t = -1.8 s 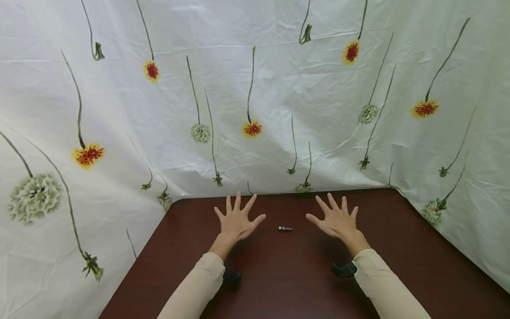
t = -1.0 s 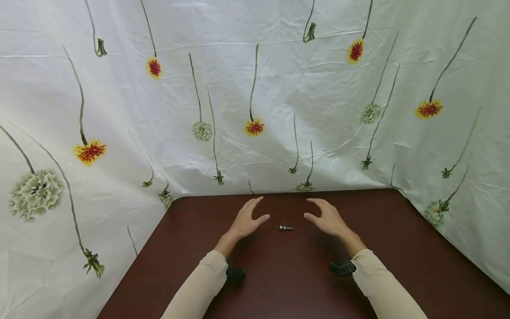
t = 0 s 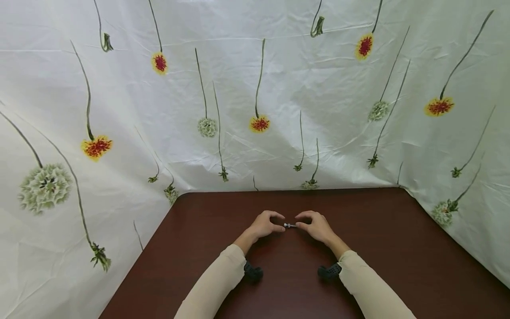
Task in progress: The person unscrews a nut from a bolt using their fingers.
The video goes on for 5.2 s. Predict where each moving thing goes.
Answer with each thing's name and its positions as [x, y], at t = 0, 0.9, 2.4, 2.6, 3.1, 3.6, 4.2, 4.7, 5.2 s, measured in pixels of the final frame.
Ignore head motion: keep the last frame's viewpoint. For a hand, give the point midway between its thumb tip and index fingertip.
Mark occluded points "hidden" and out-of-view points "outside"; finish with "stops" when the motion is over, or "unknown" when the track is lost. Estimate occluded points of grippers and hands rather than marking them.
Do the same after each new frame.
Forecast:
silver metal bolt: [290, 226] [292, 222] [293, 201] [293, 199] stops
small silver nut: [288, 226] [290, 221] [292, 201] stops
left hand: [275, 223] [277, 222] [280, 200] stops
right hand: [285, 221] [285, 223] [287, 199] [286, 197] [283, 198] stops

